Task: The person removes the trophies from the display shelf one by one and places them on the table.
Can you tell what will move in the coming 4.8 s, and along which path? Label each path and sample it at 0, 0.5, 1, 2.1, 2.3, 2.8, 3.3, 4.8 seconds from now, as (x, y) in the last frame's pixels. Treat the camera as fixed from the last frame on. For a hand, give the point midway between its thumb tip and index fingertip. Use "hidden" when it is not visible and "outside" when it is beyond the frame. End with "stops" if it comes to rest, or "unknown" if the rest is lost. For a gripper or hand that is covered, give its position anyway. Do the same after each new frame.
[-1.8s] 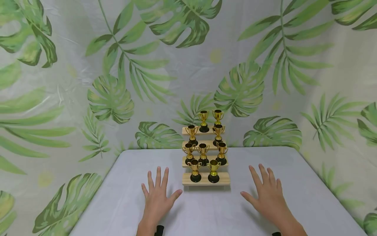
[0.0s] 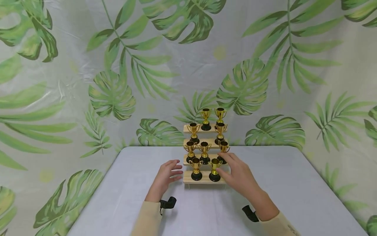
small gold trophy with black base: (214, 170) (214, 170) (214, 170) (216, 169) (217, 167) (224, 163) (233, 158) (243, 161)
left hand: (181, 160) (185, 165) (189, 169) stops
right hand: (219, 161) (218, 162) (216, 161) (216, 161) (217, 160) (225, 155) (234, 151) (245, 153)

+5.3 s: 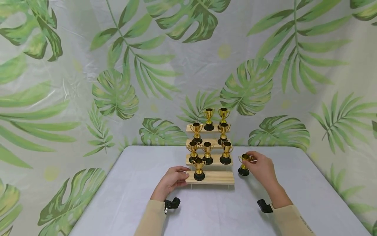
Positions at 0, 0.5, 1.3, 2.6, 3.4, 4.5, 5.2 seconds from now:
right hand: (246, 157) (245, 161) (250, 159) (234, 153) (211, 158) (198, 161) (199, 160)

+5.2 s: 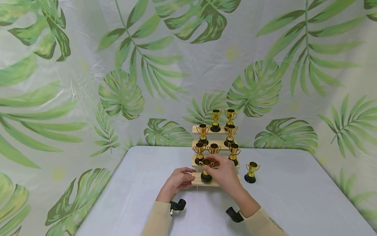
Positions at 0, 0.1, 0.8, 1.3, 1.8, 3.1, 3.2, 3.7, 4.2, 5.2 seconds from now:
small gold trophy with black base: (206, 170) (207, 170) (218, 169) (229, 167) (239, 165) (266, 168) (267, 168) (270, 170) (270, 172) (269, 173)
right hand: (206, 162) (207, 162) (217, 159) (228, 158) (239, 156) (265, 157) (266, 158) (270, 160) (271, 162) (270, 165)

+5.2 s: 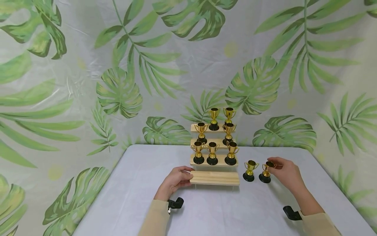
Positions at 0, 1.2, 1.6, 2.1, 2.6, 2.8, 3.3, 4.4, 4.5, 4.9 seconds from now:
right hand: (268, 163) (272, 155) (266, 152) (255, 151) (246, 150) (243, 148) (239, 147) (232, 143) stops

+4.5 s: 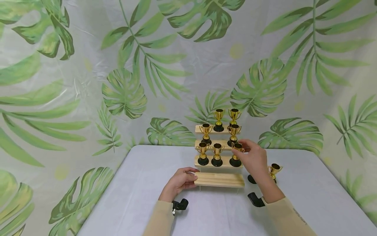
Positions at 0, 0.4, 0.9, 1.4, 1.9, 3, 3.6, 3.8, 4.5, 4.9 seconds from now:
small gold trophy with black base: (236, 155) (236, 155) (237, 155) (240, 155) (242, 157) (253, 166) (258, 174) (259, 176) (259, 183) (258, 184)
right hand: (237, 145) (236, 145) (237, 145) (239, 145) (242, 146) (253, 156) (259, 164) (259, 166) (260, 174) (259, 175)

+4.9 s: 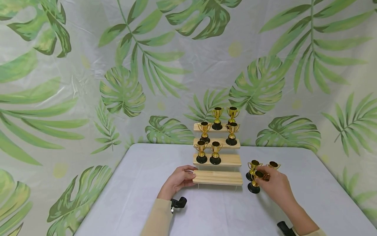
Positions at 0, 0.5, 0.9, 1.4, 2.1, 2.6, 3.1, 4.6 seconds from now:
right hand: (257, 173) (256, 173) (256, 173) (255, 173) (252, 162) (243, 157) (234, 152) (216, 145)

